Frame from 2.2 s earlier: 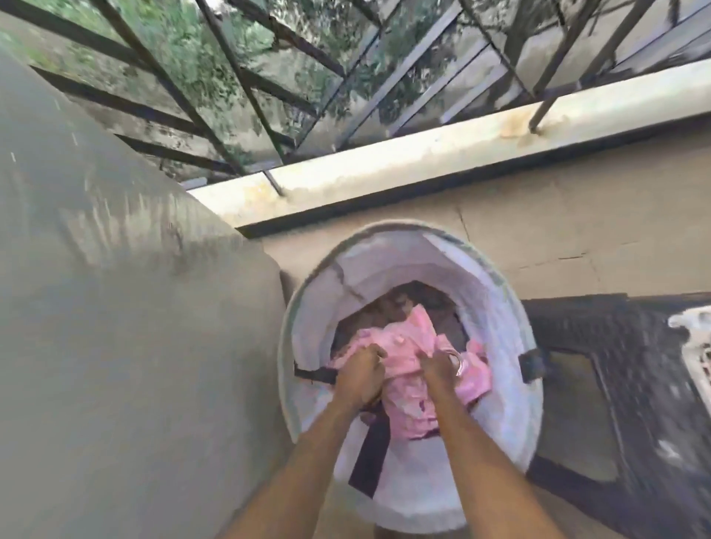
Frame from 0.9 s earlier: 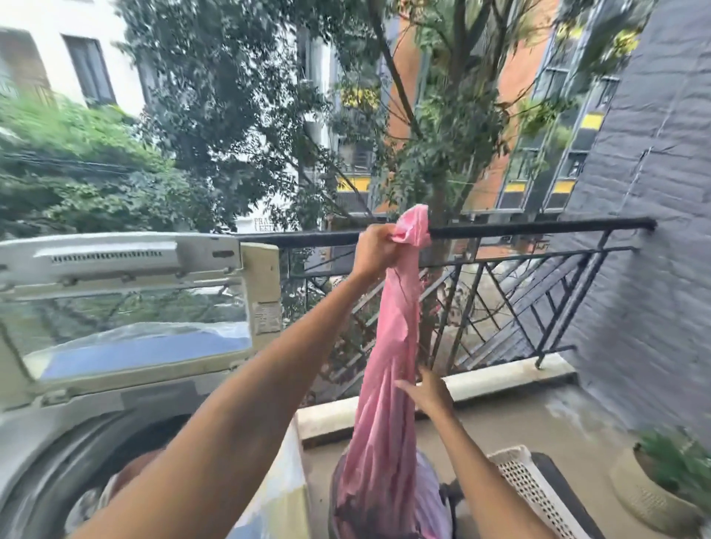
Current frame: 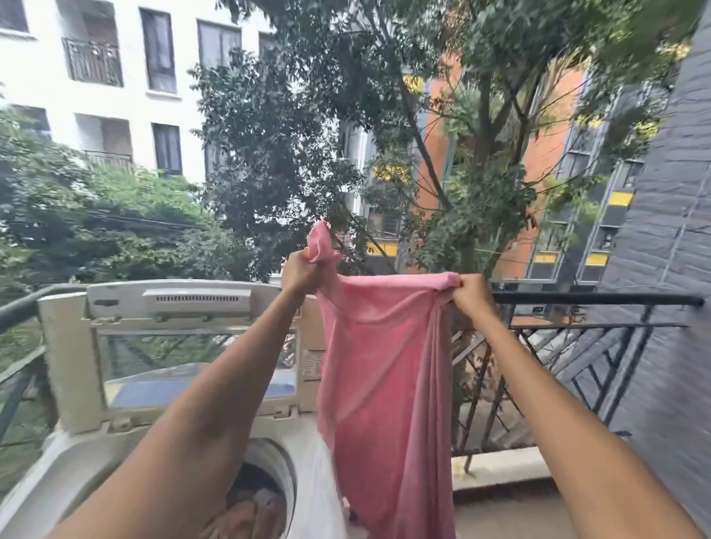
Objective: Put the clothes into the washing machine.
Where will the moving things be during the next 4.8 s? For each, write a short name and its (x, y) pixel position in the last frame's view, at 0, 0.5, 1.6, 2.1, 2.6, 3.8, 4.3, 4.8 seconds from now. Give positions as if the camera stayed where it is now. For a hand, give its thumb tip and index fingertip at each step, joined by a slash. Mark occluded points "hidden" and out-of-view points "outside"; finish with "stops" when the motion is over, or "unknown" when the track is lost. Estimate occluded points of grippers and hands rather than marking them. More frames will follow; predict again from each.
pink curtain with metal eyelets: (389, 389) (405, 384) (411, 391) (395, 360) (386, 331) (349, 347) (249, 328) (163, 328)
left hand: (343, 256)/(328, 266) (402, 267)/(352, 234) (431, 281)/(424, 278) (404, 210)/(402, 214) (339, 225)/(337, 221) (322, 192)/(326, 185) (183, 172)/(179, 177) (107, 256)/(111, 252)
right hand: (450, 298)/(446, 293) (480, 210)/(480, 210) (429, 263)/(429, 256) (412, 354)/(421, 365) (439, 184)/(439, 187) (357, 318)/(358, 297) (277, 230)/(268, 226) (154, 86)/(145, 87)

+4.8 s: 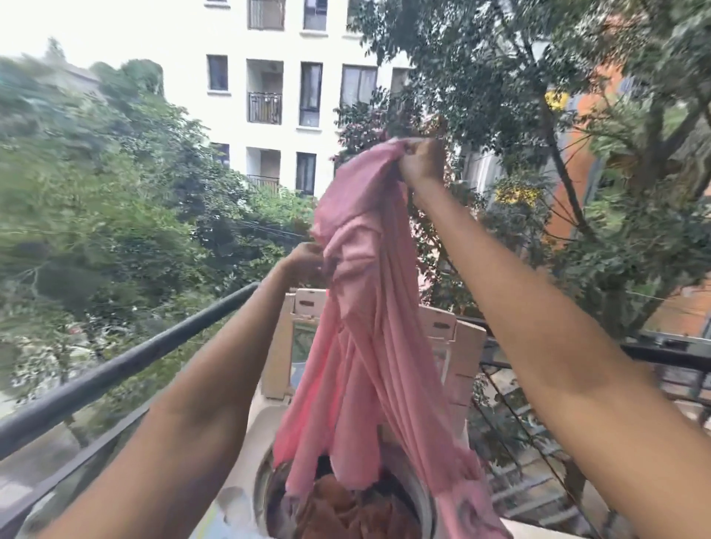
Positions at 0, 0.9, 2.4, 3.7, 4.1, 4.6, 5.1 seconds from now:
pink curtain with metal eyelets: (367, 333) (349, 430) (351, 462) (339, 451) (336, 442) (337, 381) (338, 438)
left hand: (331, 272)/(332, 269) (374, 236)/(371, 241) (367, 324)/(364, 330) (372, 327)/(369, 330) (363, 286)/(366, 290) (334, 322)/(334, 312) (312, 382)/(318, 384)
right hand: (395, 153)/(387, 154) (396, 329)/(395, 314) (389, 400)/(386, 375) (374, 347)/(380, 329) (374, 393)/(378, 395) (362, 211)/(358, 207) (408, 326)/(401, 333)

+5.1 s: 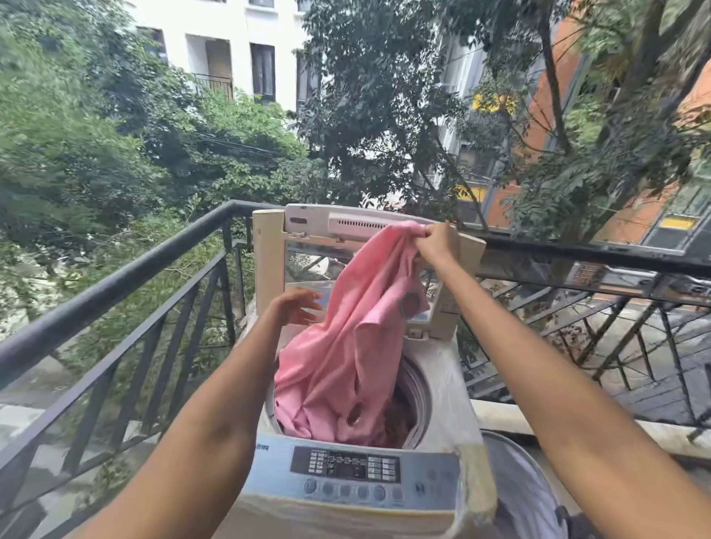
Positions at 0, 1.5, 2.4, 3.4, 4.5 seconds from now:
pink curtain with metal eyelets: (350, 350) (348, 422) (390, 407) stops
long gray-brown garment: hidden hidden (534, 488) (487, 524) (591, 438)
left hand: (314, 300)/(320, 302) (326, 452)/(321, 434) (531, 427)/(529, 415) (473, 529)/(474, 533) (593, 373)/(583, 376)
right hand: (415, 239)/(408, 246) (361, 455)/(352, 434) (541, 430)/(538, 438) outside (589, 421)/(592, 410)

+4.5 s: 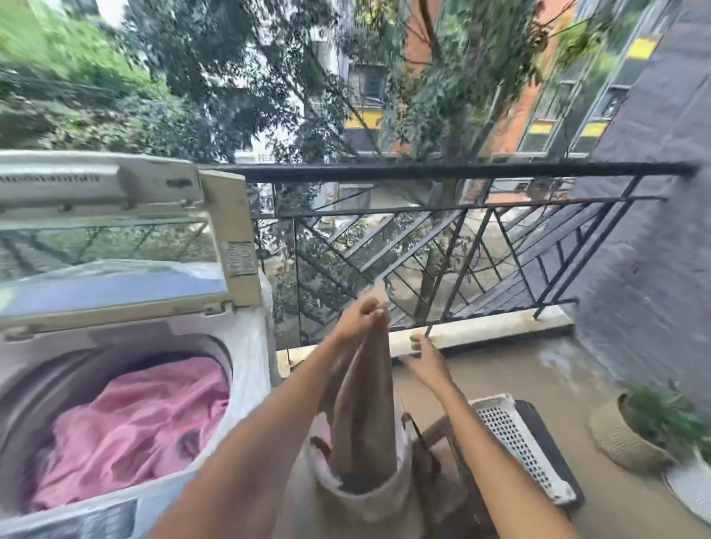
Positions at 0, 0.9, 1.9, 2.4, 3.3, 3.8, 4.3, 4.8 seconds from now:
long gray-brown garment: (364, 400) (220, 267) (63, 208) (61, 350) (144, 428) (157, 432) stops
left hand: (387, 315)/(383, 318) (200, 209)/(200, 187) outside outside (122, 437)/(99, 412) (121, 399)/(104, 393) (345, 358)/(346, 359) (346, 440)/(348, 440)
right hand: (400, 360)/(408, 345) (195, 17)/(179, 12) outside (132, 172)/(103, 169) (169, 440)/(150, 399) (169, 392)/(167, 383) (351, 363)/(348, 362) (358, 458)/(360, 462)

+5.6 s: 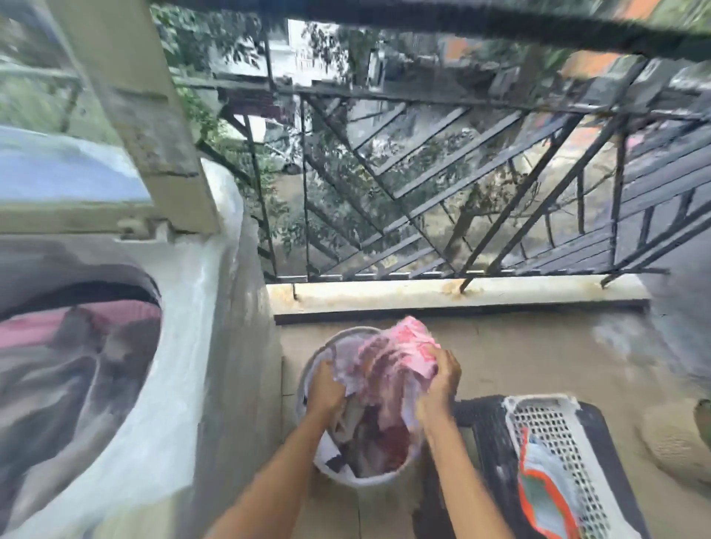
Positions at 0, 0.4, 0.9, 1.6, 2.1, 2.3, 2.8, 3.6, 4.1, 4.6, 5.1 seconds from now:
pink patterned garment: (398, 361) (408, 293) (161, 5) outside outside outside outside outside outside outside outside
left hand: (340, 378)/(334, 361) (394, 334)/(382, 302) unknown
right hand: (423, 351)/(427, 353) outside/(567, 2) unknown

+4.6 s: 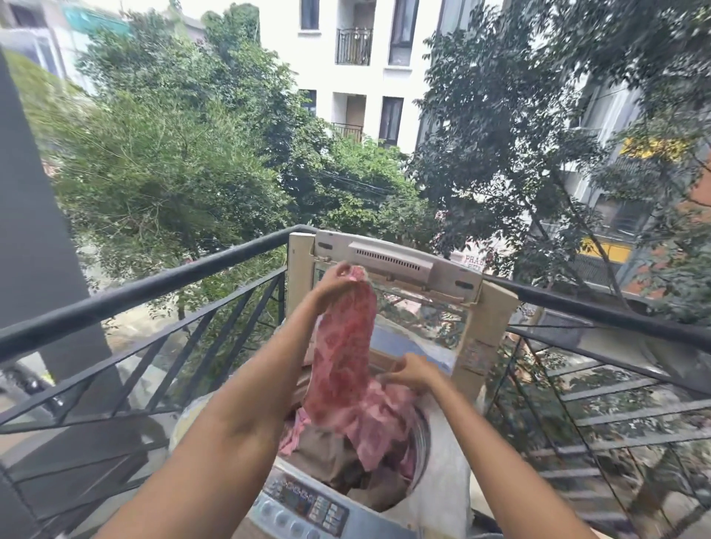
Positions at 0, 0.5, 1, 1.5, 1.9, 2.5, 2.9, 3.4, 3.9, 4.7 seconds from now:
pink patterned garment: (350, 372) (376, 346) (375, 254) (351, 385) (344, 440) (344, 445) (347, 439) (339, 430) stops
left hand: (360, 285)/(357, 274) (367, 223)/(367, 205) (338, 187)/(339, 192) (324, 329)/(328, 325) (343, 408)/(323, 387) (351, 459)/(331, 430) (343, 437)/(332, 424) (486, 419)/(481, 412) outside outside
right hand: (375, 377)/(396, 383) (405, 282)/(408, 278) (412, 175)/(412, 164) (382, 338)/(374, 326) (354, 467)/(357, 414) (366, 467)/(362, 443) (363, 471)/(357, 442) (503, 442)/(501, 432) outside outside

